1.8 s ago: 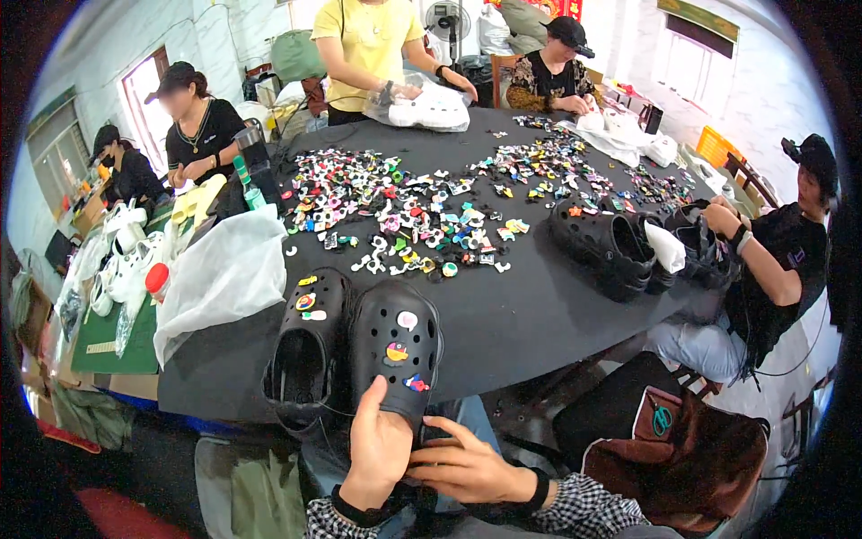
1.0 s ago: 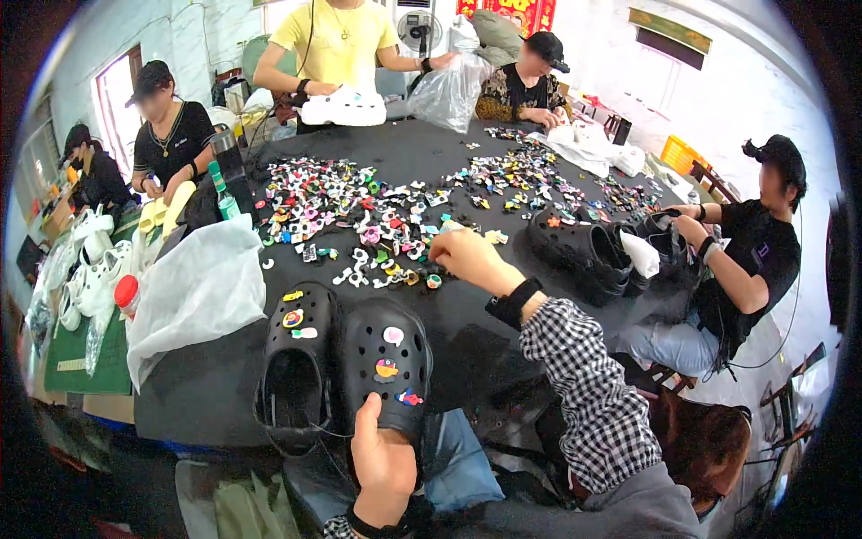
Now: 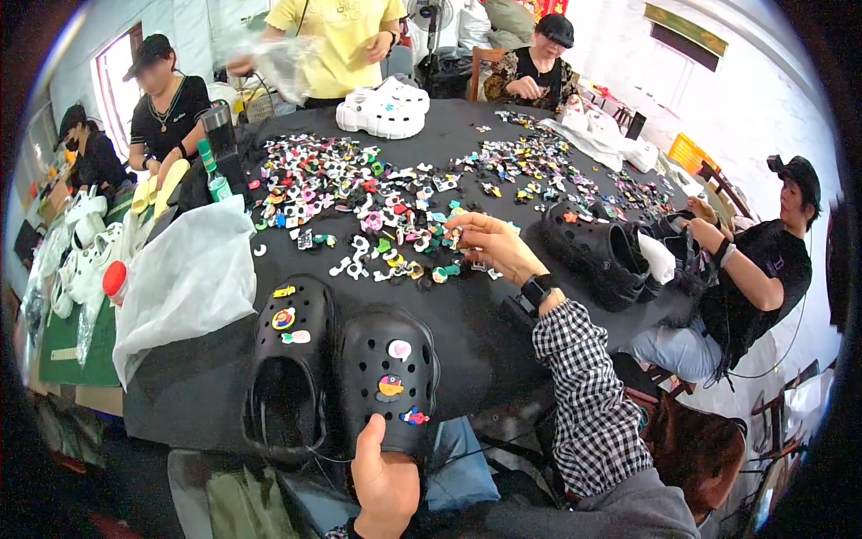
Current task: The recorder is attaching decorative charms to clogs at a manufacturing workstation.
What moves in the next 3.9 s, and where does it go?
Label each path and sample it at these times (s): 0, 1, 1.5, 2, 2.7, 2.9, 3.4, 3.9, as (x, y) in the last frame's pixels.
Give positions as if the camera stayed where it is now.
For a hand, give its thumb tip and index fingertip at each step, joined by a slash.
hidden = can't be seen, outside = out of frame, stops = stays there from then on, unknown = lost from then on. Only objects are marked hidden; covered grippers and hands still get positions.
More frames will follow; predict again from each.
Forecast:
black clog with duck and heart charms: (387, 380) (393, 378) (386, 393) (394, 384) (398, 392) (403, 388) (412, 385) (407, 391)
small cartoon figure charm: (454, 237) (402, 365) (371, 394) (373, 394) (387, 403) stops
left hand: (372, 418)/(385, 391) (400, 418)/(403, 386) (408, 439)/(412, 419) (408, 413)/(414, 392) (416, 431)/(409, 407) (422, 433)/(416, 409) stops
right hand: (462, 234)/(448, 228) (406, 355)/(394, 336) (383, 385)/(381, 371) (381, 384)/(373, 373) (405, 393)/(400, 384) (410, 389)/(406, 382) (414, 401)/(409, 390) (409, 392)/(409, 383)

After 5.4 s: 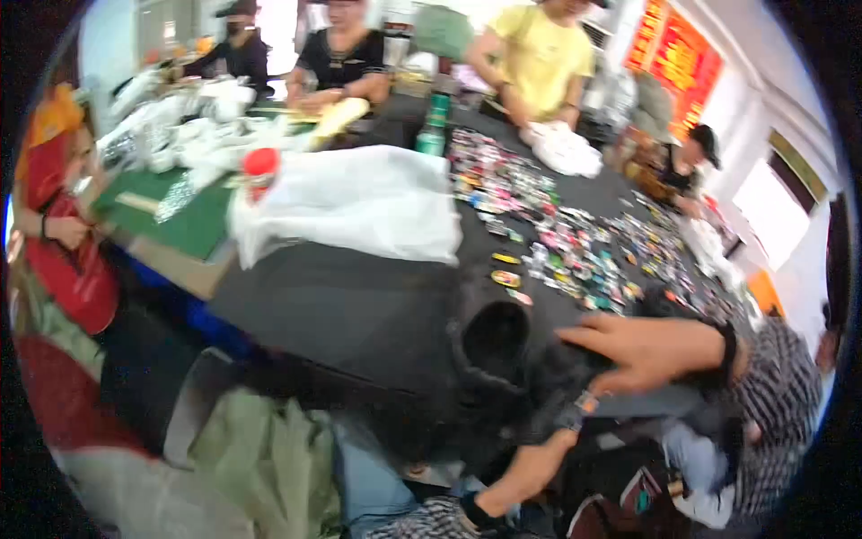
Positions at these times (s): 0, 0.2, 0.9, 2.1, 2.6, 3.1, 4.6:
black clog with duck and heart charms: (550, 398) (512, 412) (526, 405) (524, 416) (526, 389) (541, 385) (535, 372)
black clog with Mario charm: (493, 323) (493, 323) (493, 323) (493, 323) (493, 323) (493, 323) (470, 308)
small cartoon figure charm: hidden hidden hidden (592, 404) (553, 379) (548, 375) (553, 318)
left hand: (564, 433)/(565, 429) (567, 449)/(561, 442) (551, 437)/(551, 442) (546, 444)/(543, 432) (511, 433)/(516, 410) (520, 412)/(528, 389) (484, 371)/(472, 336)
right hand: (587, 397)/(557, 331) (588, 407)/(561, 335) (589, 392)/(582, 341) (583, 391)/(574, 360) (547, 378)/(538, 332) (555, 379)/(566, 318) (561, 317)/(553, 298)

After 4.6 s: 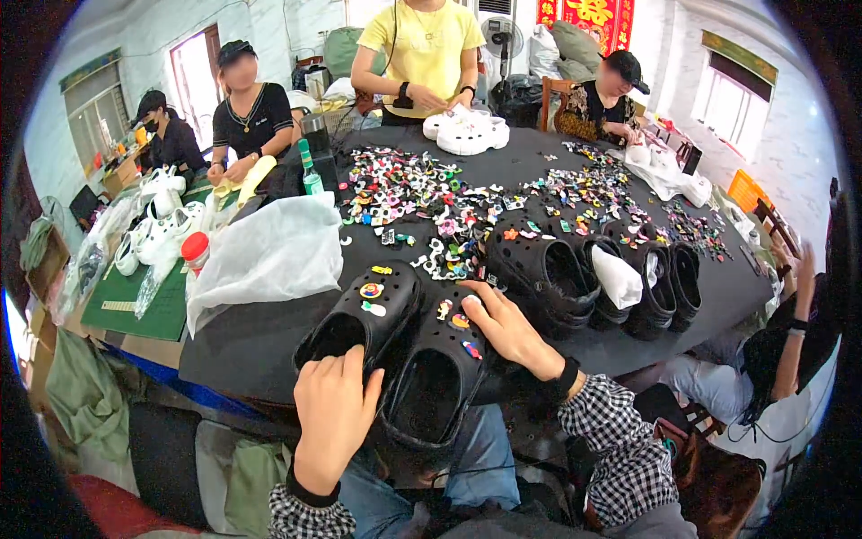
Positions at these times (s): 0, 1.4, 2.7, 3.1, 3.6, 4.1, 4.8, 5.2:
black clog with duck and heart charms: (439, 367) (394, 356) stops
black clog with Mario charm: (357, 321) (313, 344) (315, 338) (318, 336) (329, 346) (341, 332) (348, 333) (351, 333)
pair of black clogs with star charm and white stuffing: (558, 274) (558, 274) (555, 272) (549, 272) (569, 274) (479, 204) (147, 256) (165, 254)
small cartoon figure charm: (443, 310) (368, 312) stops
left hand: (379, 375)/(359, 346) (375, 396)/(335, 388) (363, 393)/(329, 393) (367, 395)/(333, 394) (392, 385)/(357, 384) (402, 375)/(373, 368) (406, 375)/(402, 356) (406, 383)/(380, 380)
right hand: (468, 303)/(466, 284) (428, 313)/(425, 280) (585, 309)/(593, 287) (591, 285)/(592, 261) (603, 254)/(588, 234) (489, 135)/(462, 89) (108, 237)/(104, 198) (182, 223)/(163, 207)

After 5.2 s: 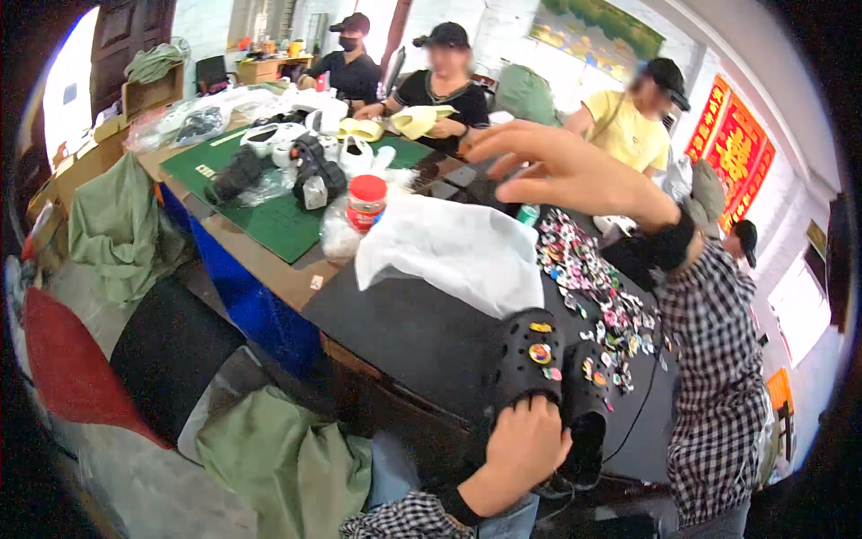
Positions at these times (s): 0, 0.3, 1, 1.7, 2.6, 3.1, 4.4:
left hand: (569, 431)/(543, 421) (549, 433)/(521, 422) (524, 435)/(502, 414) (525, 437)/(502, 419) (524, 436)/(502, 417) stops
right hand: (503, 193)/(475, 156) (664, 333)/(654, 311) (626, 362)/(619, 358) (618, 355)/(617, 347) (630, 354)/(622, 339) (625, 358)/(623, 345) (624, 364)/(624, 353)

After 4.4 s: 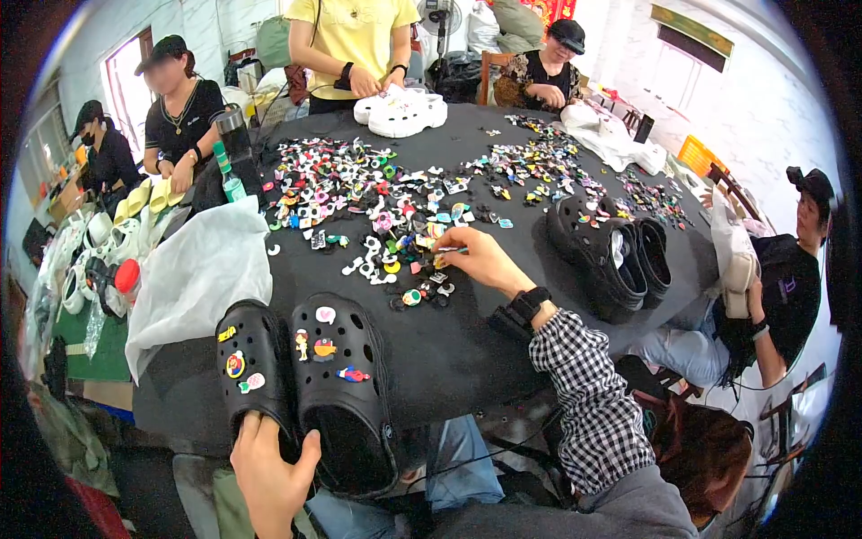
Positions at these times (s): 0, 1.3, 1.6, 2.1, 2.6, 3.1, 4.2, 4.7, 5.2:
black clog with Mario charm: (255, 375) (255, 380) (254, 375) (255, 379) (249, 383) (249, 388) (257, 396) stops
small black and red charm: hidden (433, 263) (414, 290) (367, 435) (374, 393) (355, 373) hidden hidden (271, 363)
left hand: (308, 436)/(277, 434) (327, 432)/(292, 427) (323, 428)/(289, 423) (330, 430)/(290, 419) (292, 433)/(283, 424) (295, 435)/(286, 425) (241, 429)/(256, 411) (244, 409)/(250, 404) (251, 410)/(253, 396)
right hand: (444, 259)/(438, 246) (433, 267)/(432, 255) (417, 298)/(412, 277) (372, 442)/(363, 425) (380, 399)/(373, 380) (352, 390)/(347, 369) (306, 461)/(287, 452) (300, 438)/(287, 422) (276, 368)/(269, 355)

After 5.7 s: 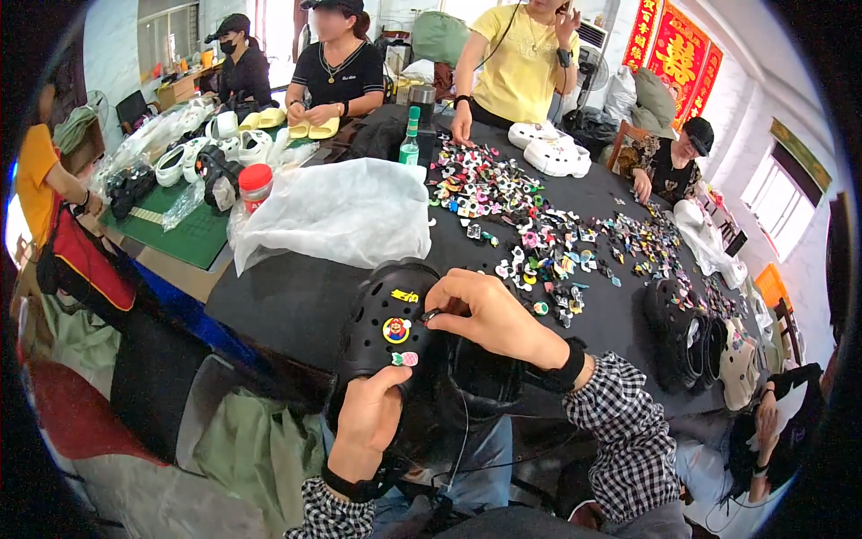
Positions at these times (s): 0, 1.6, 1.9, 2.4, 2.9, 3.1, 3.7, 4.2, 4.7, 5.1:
black clog with Mario charm: (388, 334) (386, 350) (392, 343) (386, 350) (390, 352) (389, 355) (397, 360) (403, 381) (404, 390) (405, 394)
small black and red charm: (430, 315) (434, 315) (444, 313) (405, 342) (412, 345) (414, 350) hidden hidden hidden hidden
left hand: (403, 366)/(402, 343) (384, 391)/(390, 371) (382, 373)/(393, 358) (406, 370)/(408, 350) (413, 373)/(417, 354) (411, 370)/(417, 352) (424, 369)/(433, 351) (440, 379)/(448, 361) (454, 402)/(465, 381) (451, 402)/(451, 385)
right hand: (433, 323)/(435, 306) (440, 323)/(439, 308) (446, 320)/(448, 305) (411, 350)/(410, 333) (418, 350)/(414, 337) (422, 354)/(417, 342) (437, 360)/(429, 349) (440, 356)/(356, 318) (447, 364)/(371, 322) (433, 358)/(374, 326)

